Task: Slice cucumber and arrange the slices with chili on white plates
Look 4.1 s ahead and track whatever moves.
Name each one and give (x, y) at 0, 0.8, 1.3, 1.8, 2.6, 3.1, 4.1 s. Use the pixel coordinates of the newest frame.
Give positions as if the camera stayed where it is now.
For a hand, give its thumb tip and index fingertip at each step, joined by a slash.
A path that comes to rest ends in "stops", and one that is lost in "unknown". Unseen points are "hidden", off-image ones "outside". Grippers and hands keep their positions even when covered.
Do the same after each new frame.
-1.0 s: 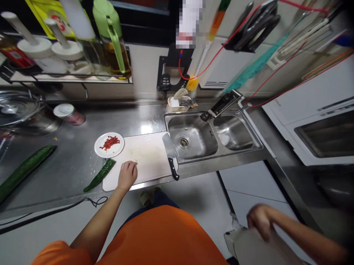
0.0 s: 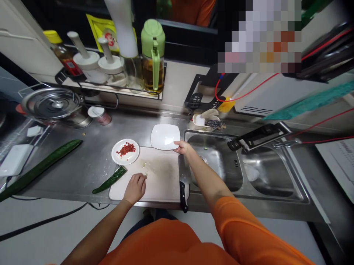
black-handled kitchen knife: (182, 184) (182, 184) (182, 184) (182, 178) (171, 179) (170, 177) (172, 182)
short cut cucumber piece: (111, 180) (111, 180) (111, 180) (110, 180) (149, 180) stops
left hand: (144, 182)/(147, 178) (144, 182)/(147, 178) (144, 181)/(147, 177) (122, 174)/(116, 169) (162, 178)/(161, 170) (161, 179)/(163, 171) (161, 180)/(164, 175)
right hand: (173, 143)/(174, 138) (171, 143)/(177, 141) (178, 171)/(182, 166) (178, 186)/(181, 181) (176, 195)/(175, 189) (173, 189)/(173, 186) (180, 203)/(173, 192)

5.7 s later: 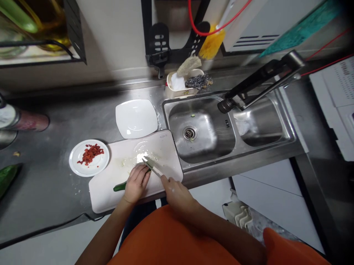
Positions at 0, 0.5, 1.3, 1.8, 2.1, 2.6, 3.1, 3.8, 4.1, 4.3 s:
right hand: (172, 186)/(164, 183) (168, 181)/(161, 178) (177, 192)/(168, 187) (175, 193)/(168, 189) (174, 192)/(167, 188) (172, 188)/(164, 184) (168, 181)/(161, 178) (173, 185)/(165, 179) (174, 193)/(167, 188) (175, 193)/(167, 189)

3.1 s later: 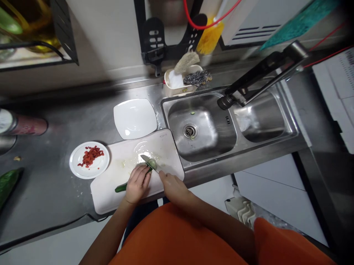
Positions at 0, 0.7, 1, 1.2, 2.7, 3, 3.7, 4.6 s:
black-handled kitchen knife: (155, 167) (160, 170) (160, 175) (160, 175) (156, 171) (155, 168) (161, 176) (160, 176)
right hand: (169, 181)/(162, 178) (175, 185)/(167, 179) (176, 192)/(168, 188) (177, 193)/(169, 188) (170, 184)/(163, 182) (167, 181)/(161, 179) (177, 193)/(169, 189) (176, 194)/(168, 190)

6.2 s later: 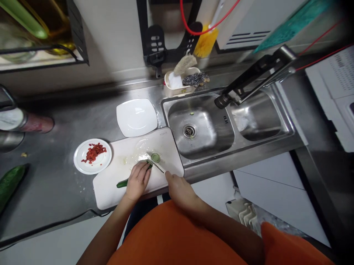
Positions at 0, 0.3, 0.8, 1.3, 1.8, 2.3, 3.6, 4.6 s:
right hand: (175, 183)/(167, 178) (178, 190)/(170, 186) (178, 191)/(170, 186) (175, 186)/(167, 184) (170, 180)/(162, 177) (167, 177)/(160, 173) (175, 189)/(168, 185) (169, 181)/(163, 179)

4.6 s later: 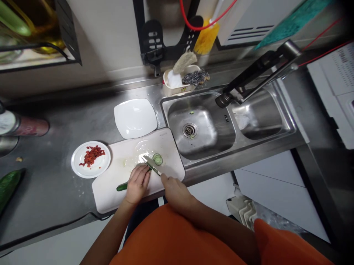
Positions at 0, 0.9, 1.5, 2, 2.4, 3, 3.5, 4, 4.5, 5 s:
right hand: (170, 184)/(163, 181) (173, 184)/(165, 179) (176, 193)/(168, 188) (176, 195)/(168, 188) (174, 192)/(166, 187) (169, 183)/(163, 180) (167, 180)/(160, 176) (173, 189)/(166, 185) (174, 193)/(168, 188) (174, 192)/(167, 188)

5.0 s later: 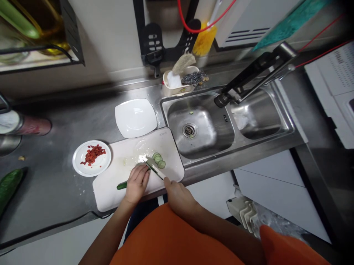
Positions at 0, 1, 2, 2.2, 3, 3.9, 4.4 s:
black-handled kitchen knife: (159, 172) (155, 167) (169, 163) (173, 162) (179, 166) (184, 169) (178, 174)
short cut cucumber piece: (132, 181) (132, 180) (93, 199) (92, 198) stops
left hand: (148, 173)/(150, 168) (148, 173)/(150, 167) (108, 184)/(106, 175) (104, 186)/(101, 174) (160, 159)/(160, 161) (158, 158)/(154, 157) (144, 155)/(146, 155)
right hand: (174, 190)/(166, 186) (166, 179)/(160, 176) (172, 168)/(171, 166) (177, 167)/(174, 163) (181, 168)/(177, 165) (190, 176)/(184, 172) (185, 178)/(181, 178)

